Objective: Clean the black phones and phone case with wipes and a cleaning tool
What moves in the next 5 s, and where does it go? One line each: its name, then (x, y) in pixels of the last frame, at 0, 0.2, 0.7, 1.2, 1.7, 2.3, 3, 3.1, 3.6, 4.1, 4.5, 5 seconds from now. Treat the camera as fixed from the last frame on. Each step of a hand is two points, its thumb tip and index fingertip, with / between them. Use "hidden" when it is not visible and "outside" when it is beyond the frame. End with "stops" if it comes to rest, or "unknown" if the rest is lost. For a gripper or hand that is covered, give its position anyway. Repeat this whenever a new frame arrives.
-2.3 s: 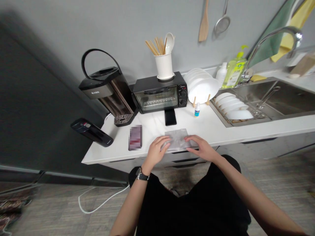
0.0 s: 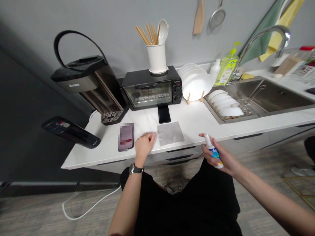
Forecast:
grey cleaning cloth: (170, 133) (170, 133) (170, 133) (170, 133) (170, 133) (170, 133) (170, 133) (170, 133) (170, 133) (172, 140) stops
small white spray bottle with blue label: (214, 153) (195, 134) (181, 127) (182, 127) (183, 128) (187, 147) (195, 116) (196, 108) (195, 105) stops
black smartphone: (164, 114) (164, 114) (164, 114) (164, 114) (164, 114) (164, 114) (164, 114) (164, 114) (164, 114) (164, 114) (165, 114) (173, 128)
left hand: (155, 133)/(153, 140) (155, 134)/(152, 141) (154, 134)/(152, 141) (154, 134)/(152, 141) (154, 134)/(152, 141) (181, 144)/(176, 150) (161, 131)/(161, 132) (161, 131)/(161, 128) (163, 133)/(163, 127) (166, 144)/(165, 132) (171, 114)/(161, 113) (171, 140)/(170, 123)
right hand: (211, 139)/(201, 139) (192, 135)/(186, 127) (176, 129)/(172, 127) (178, 128)/(174, 124) (179, 129)/(175, 126) (185, 150)/(175, 142) (193, 119)/(196, 106) (193, 112)/(201, 98) (195, 119)/(199, 111) (180, 152)/(178, 135) (186, 146)/(187, 132) (212, 164)/(206, 161)

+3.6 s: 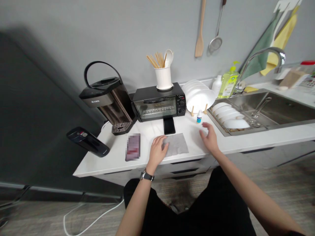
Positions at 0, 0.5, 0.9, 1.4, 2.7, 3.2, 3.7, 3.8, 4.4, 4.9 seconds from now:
grey cleaning cloth: (176, 144) (177, 151) stops
black smartphone: (169, 125) (169, 125) (170, 125) (178, 139) hidden hidden (137, 213) (138, 197) (174, 128) (174, 127)
translucent black phone case: hidden hidden hidden hidden hidden hidden (189, 197) (197, 195) (208, 204) (202, 199)
left hand: (168, 143)/(168, 137) (171, 154)/(170, 143) (176, 125)/(166, 124) (175, 150)/(175, 133) unknown
right hand: (199, 130)/(202, 122) (185, 163)/(182, 145) (190, 157)/(192, 142) (217, 177)/(212, 174) unknown

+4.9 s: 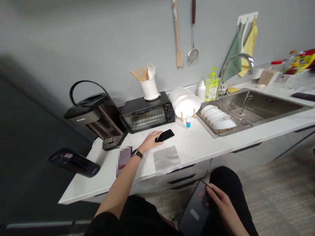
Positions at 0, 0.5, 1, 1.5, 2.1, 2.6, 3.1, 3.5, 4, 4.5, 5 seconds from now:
grey cleaning cloth: (167, 159) (167, 159) (170, 158) (188, 136) (169, 151) (182, 142) (166, 157) (180, 144) (174, 152) (173, 146) (181, 146)
translucent black phone case: (196, 210) (168, 173) (152, 158) (173, 150) (174, 149) (171, 152) (175, 150) (171, 153) (172, 152) (169, 152) (172, 151)
left hand: (165, 142)/(164, 132) (168, 190)/(159, 166) (151, 168)/(143, 152) (172, 159)/(164, 142) (163, 162)/(159, 144) (168, 163)/(161, 143) stops
right hand: (206, 187)/(203, 192) (178, 163)/(174, 162) (177, 152)/(177, 150) (186, 142)/(185, 141) (161, 163)/(158, 156) (180, 153)/(178, 144) (165, 168)/(162, 161) (175, 153)/(175, 147) (175, 160)/(172, 155) (164, 160)/(167, 152) (180, 155)/(178, 149)

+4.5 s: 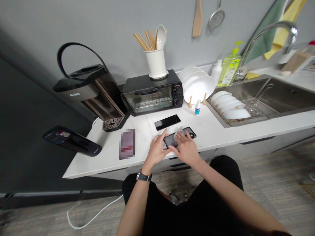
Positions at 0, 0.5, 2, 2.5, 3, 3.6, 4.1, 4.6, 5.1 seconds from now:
grey cleaning cloth: (179, 133) (188, 134) (188, 134) (170, 143) (178, 136) (184, 135) (177, 141) (167, 140) (181, 136)
translucent black phone case: (175, 139) (178, 138) (178, 139) (181, 137) (175, 139) (177, 138) (179, 137) (181, 136) (176, 138)
right hand: (169, 147)/(172, 138) (187, 142)/(185, 136) (186, 142)/(185, 135) (170, 153)/(168, 145) (171, 147)/(174, 136) (182, 142)/(184, 133) (179, 149)/(178, 142) (163, 152)/(165, 142) (178, 144)/(181, 133)

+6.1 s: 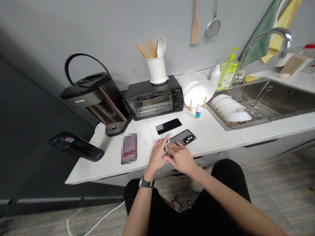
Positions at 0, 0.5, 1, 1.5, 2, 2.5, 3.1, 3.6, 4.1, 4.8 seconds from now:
grey cleaning cloth: (167, 146) (183, 136) (175, 146) (174, 140) (181, 141) (168, 146) (179, 138) (171, 143) (183, 135) (181, 137)
right hand: (165, 157)/(166, 149) (180, 145)/(183, 137) (178, 156)/(177, 149) (169, 151)/(175, 140) (183, 150)/(184, 141) (168, 159)/(167, 151) (178, 151)/(178, 141) (165, 158)/(167, 146) (177, 147)/(180, 137) (178, 146)/(181, 136)

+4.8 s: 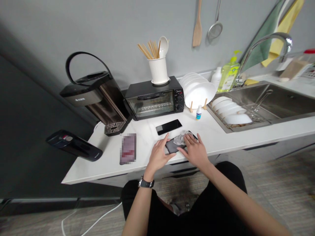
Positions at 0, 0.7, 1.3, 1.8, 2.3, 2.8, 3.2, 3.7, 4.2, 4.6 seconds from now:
grey cleaning cloth: (181, 138) (181, 139) (184, 140) (175, 148) (169, 147) (187, 142) (172, 150) (170, 145) (189, 140) (170, 149)
right hand: (178, 148)/(181, 137) (179, 148)/(182, 138) (184, 146)/(186, 138) (178, 156)/(177, 148) (165, 161)/(167, 148) (183, 149)/(184, 140) (171, 163)/(169, 153) (168, 157)/(169, 146) (185, 147)/(185, 139) (169, 160)/(167, 151)

